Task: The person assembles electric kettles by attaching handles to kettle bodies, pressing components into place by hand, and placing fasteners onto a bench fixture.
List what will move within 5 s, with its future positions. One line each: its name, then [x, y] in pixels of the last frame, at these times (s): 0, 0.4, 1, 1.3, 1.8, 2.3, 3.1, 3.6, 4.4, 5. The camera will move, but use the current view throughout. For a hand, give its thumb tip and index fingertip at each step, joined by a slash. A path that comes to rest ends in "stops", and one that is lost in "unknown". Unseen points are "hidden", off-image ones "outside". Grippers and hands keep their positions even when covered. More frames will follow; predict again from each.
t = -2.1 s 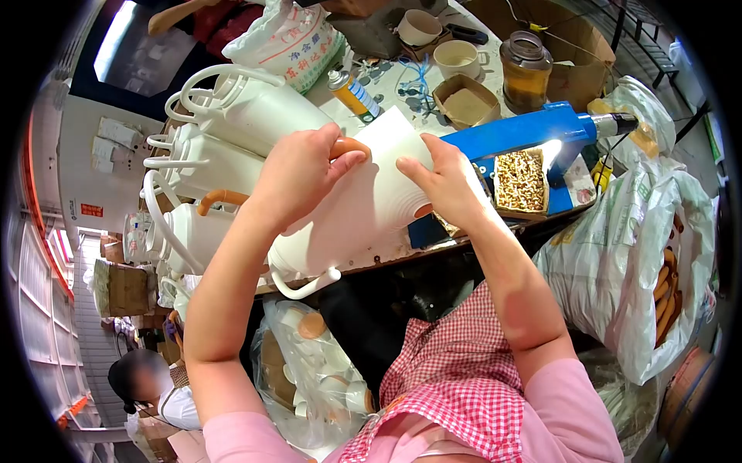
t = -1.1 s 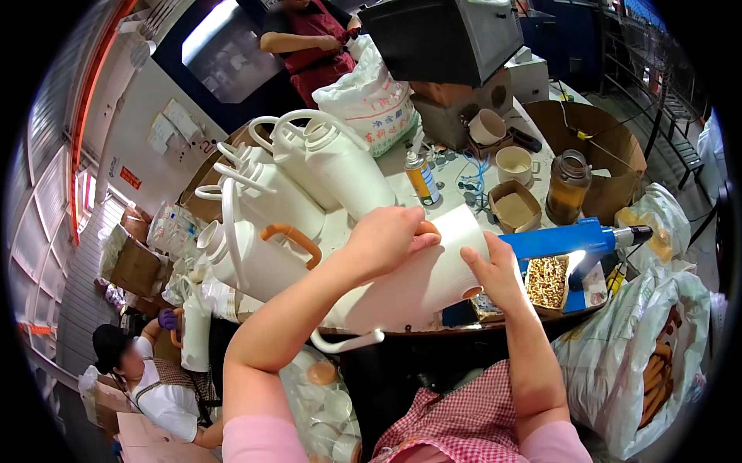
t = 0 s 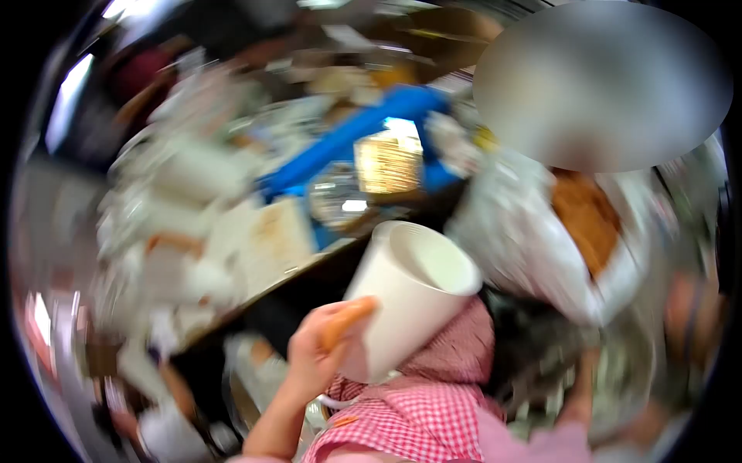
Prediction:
white kettle with orange handle: [400, 301] [372, 314] [249, 340] [244, 327] [252, 338] [250, 342] [266, 364] [153, 412] [125, 310] [152, 359]
round white kettle base: hidden hidden [423, 301] [427, 280] [298, 261] [313, 268] [339, 273] [197, 356] hidden hidden
left hand: [349, 337]/[354, 310] [355, 330]/[350, 298] [283, 358]/[275, 345] [280, 354]/[271, 342] [302, 377]/[279, 345] [317, 380]/[300, 352] [324, 392]/[302, 374] [205, 409]/[192, 396] [170, 318]/[169, 314] [232, 348]/[229, 342]
right hand: [575, 326]/[577, 328] [582, 330]/[590, 322] [443, 300]/[449, 281] [424, 319]/[420, 290] [335, 316]/[300, 259] [336, 311]/[321, 263] [327, 214]/[336, 217] [186, 273]/[208, 214] [178, 287]/[165, 256] [157, 147]/[162, 130]

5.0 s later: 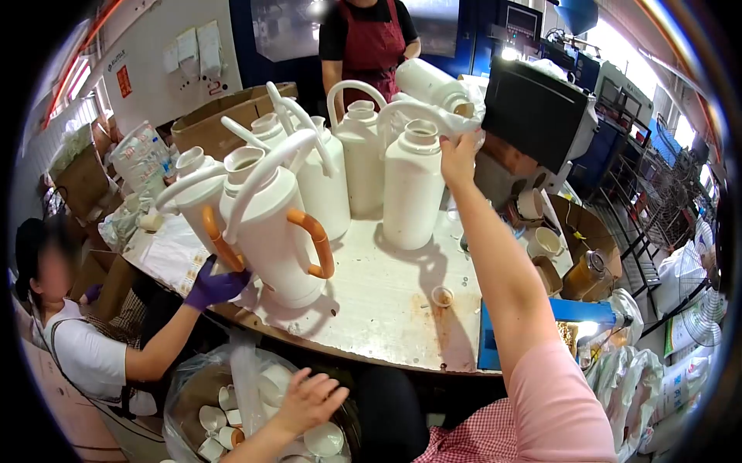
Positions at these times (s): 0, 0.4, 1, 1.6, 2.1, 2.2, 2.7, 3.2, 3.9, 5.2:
white kettle body: [413, 188] [419, 329] [419, 444] [431, 444] [436, 443] [437, 443] [446, 441] stops
small brass rivet: hidden hidden hidden hidden hidden [567, 334] [556, 294] [532, 290] stops
left hand: [335, 398]/[344, 392] [406, 413]/[345, 417] [344, 444]/[329, 429] [401, 430]/[392, 413] [411, 427]/[397, 407] [413, 426]/[397, 407] [421, 425]/[401, 405] [419, 425]/[401, 405] [418, 423]/[402, 401] [419, 433]/[417, 405]
right hand: [438, 141]/[454, 136] [476, 250]/[485, 240] outside/[467, 416] [561, 333]/[562, 332] [561, 334]/[562, 333] [564, 335]/[564, 333] [561, 297]/[557, 293] [536, 286]/[532, 285] [520, 343]/[517, 342] [542, 291]/[547, 291]

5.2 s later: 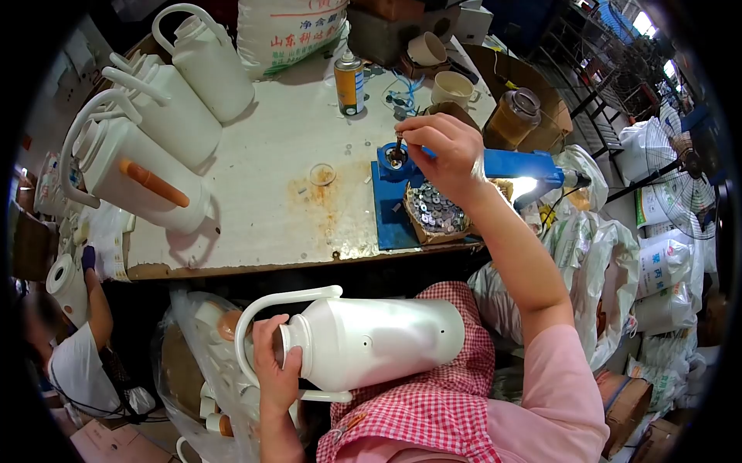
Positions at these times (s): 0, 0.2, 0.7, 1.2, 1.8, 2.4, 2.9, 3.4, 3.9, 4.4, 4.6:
white kettle body: [373, 340] [374, 341] [296, 292] [332, 175] [440, 160] [441, 162] [476, 168] [449, 167] [454, 166] [458, 169] [444, 167]
curved orange handle: hidden hidden hidden hidden hidden hidden hidden hidden [640, 280] [492, 338] [464, 369]
left hand: [298, 351]/[285, 318] [297, 351]/[284, 320] [175, 349]/[180, 329] [172, 201]/[185, 183] [330, 155]/[333, 143] [328, 151]/[335, 142] [404, 138]/[394, 104] [401, 141]/[390, 115] [400, 142]/[394, 114] [418, 153]/[396, 118] [418, 155]/[394, 118]
right hand: [411, 139]/[415, 138] [411, 145]/[413, 143] [400, 252]/[388, 243] [417, 174]/[422, 155] [533, 179]/[531, 162] [527, 176]/[524, 161] [521, 180]/[524, 172] [582, 288]/[580, 274] [637, 278]/[644, 271] [493, 278]/[481, 261] [467, 372]/[460, 362]

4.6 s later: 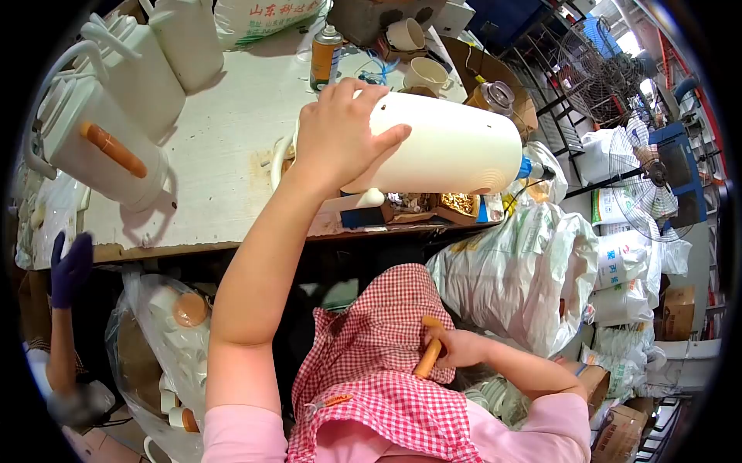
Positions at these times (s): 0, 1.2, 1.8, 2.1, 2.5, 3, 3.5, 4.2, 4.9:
white kettle body: [423, 145] [399, 158] [410, 146] [406, 147] [406, 143] [438, 147] [442, 157] [226, 240] [248, 204]
curved orange handle: [430, 351] [449, 135] [400, 89] [399, 91] [402, 95] [465, 98] [465, 79] [151, 174] [187, 166]
left hand: [399, 130]/[377, 92] [396, 126]/[374, 100] [400, 132]/[378, 95] [395, 129]/[376, 93] [395, 128]/[375, 92] [442, 119]/[423, 82] [457, 88]/[425, 86] [129, 205]/[122, 207] [178, 191]/[164, 192]
right hand: [434, 354]/[425, 343] [397, 86]/[406, 102] [385, 103]/[413, 90] [383, 106]/[411, 94] [383, 108]/[410, 95] [505, 139]/[510, 136] [507, 142]/[503, 138] [467, 186]/[466, 183] [459, 187]/[459, 186]

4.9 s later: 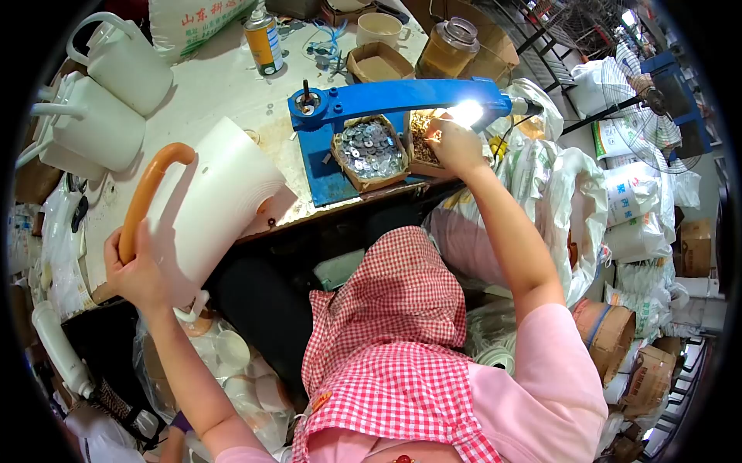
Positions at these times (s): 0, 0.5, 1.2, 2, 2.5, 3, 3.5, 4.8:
white kettle body: [209, 211] [210, 204] [199, 204] [205, 198] [204, 199] [207, 201] [209, 201] [200, 161]
curved orange handle: [144, 194] [147, 195] [151, 199] [154, 198] [151, 198] [149, 194] [151, 196] [136, 138]
small brass rivet: hidden [426, 135] [303, 76] [299, 85] [301, 87] [302, 78] stops
small silver washer: hidden hidden hidden hidden hidden hidden [326, 80] [298, 78]
left hand: [141, 220]/[131, 225] [146, 223]/[134, 228] [148, 224]/[133, 233] [150, 227]/[135, 233] [148, 224]/[134, 230] [147, 226]/[132, 231] [147, 226]/[134, 231] [125, 175]/[101, 178]
right hand: [433, 138]/[433, 137] [426, 139]/[429, 137] [316, 66]/[313, 65] [303, 73]/[300, 71] [310, 75]/[302, 74] [355, 155]/[357, 150] [341, 94]/[342, 86] [258, 129]/[255, 120]

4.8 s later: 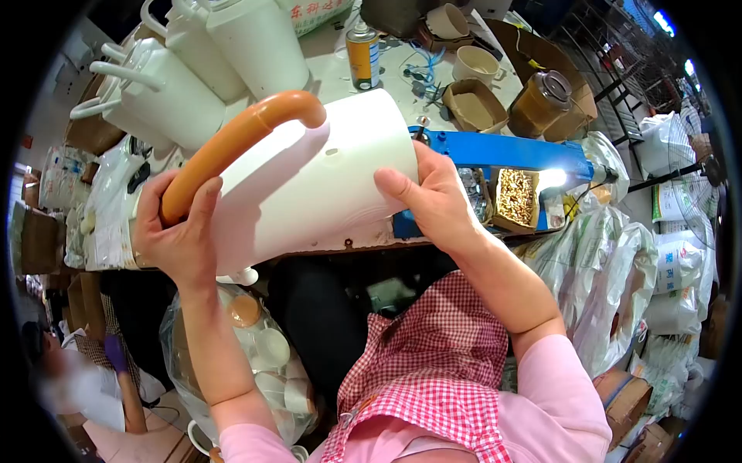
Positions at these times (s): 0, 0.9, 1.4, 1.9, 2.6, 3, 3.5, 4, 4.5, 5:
white kettle body: [307, 185] [393, 152] [400, 168] [410, 173] [405, 174] [409, 189] [394, 355] [474, 365] [464, 332] [450, 349]
round white kettle base: hidden hidden hidden hidden hidden hidden hidden hidden [525, 433] [544, 310]
curved orange handle: [232, 139] [343, 84] [380, 76] [402, 99] [407, 105] [400, 108] [339, 311] [446, 359] [411, 329] [397, 366]
left hand: [214, 176]/[184, 172] [326, 107]/[301, 103] [423, 80]/[397, 91] [437, 110]/[404, 108] [436, 117]/[398, 108] [425, 108]/[413, 110] [386, 326]/[375, 299] [467, 370]/[463, 341] [424, 353]/[416, 323] [400, 388]/[394, 351]
right hand: [378, 170]/[368, 152] [463, 140]/[448, 128] [463, 134]/[446, 122] [463, 135]/[452, 123] [459, 134]/[450, 116] [459, 145]/[462, 128] [504, 327]/[513, 312] [523, 336]/[526, 324] [523, 429]/[525, 413] [534, 362]/[559, 308]

